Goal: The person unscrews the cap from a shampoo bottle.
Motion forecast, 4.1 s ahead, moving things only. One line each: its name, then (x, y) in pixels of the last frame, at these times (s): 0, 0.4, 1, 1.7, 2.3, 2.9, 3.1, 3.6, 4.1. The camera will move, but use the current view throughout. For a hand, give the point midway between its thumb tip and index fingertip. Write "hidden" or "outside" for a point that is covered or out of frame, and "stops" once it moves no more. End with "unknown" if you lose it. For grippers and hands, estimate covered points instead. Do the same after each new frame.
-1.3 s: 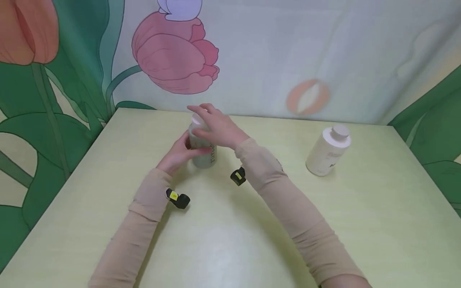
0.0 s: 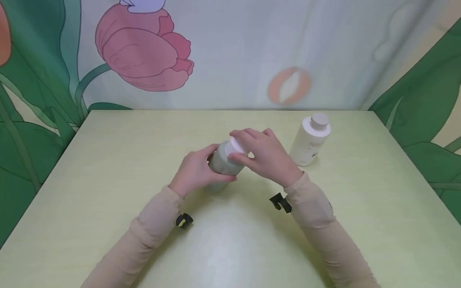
right hand: (225, 146) (226, 151) (233, 147) (233, 147) (233, 147) (235, 153) (234, 147) stops

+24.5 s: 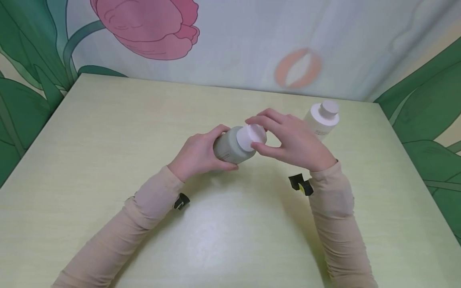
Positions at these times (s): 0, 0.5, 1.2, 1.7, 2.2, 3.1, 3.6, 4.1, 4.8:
gray-green shampoo bottle: (229, 147) (229, 147) (229, 147) (229, 147) (230, 146) (230, 148) (230, 147) (194, 125) (147, 136)
white screw cap: (251, 137) (252, 136) (253, 138) (253, 136) (252, 138) (263, 137) (273, 128) (247, 132) (200, 152)
left hand: (230, 151) (230, 151) (230, 151) (231, 151) (231, 151) (231, 152) (230, 150) (197, 122) (150, 128)
right hand: (243, 137) (246, 133) (247, 138) (246, 139) (247, 140) (250, 140) (258, 129) (234, 136) (192, 154)

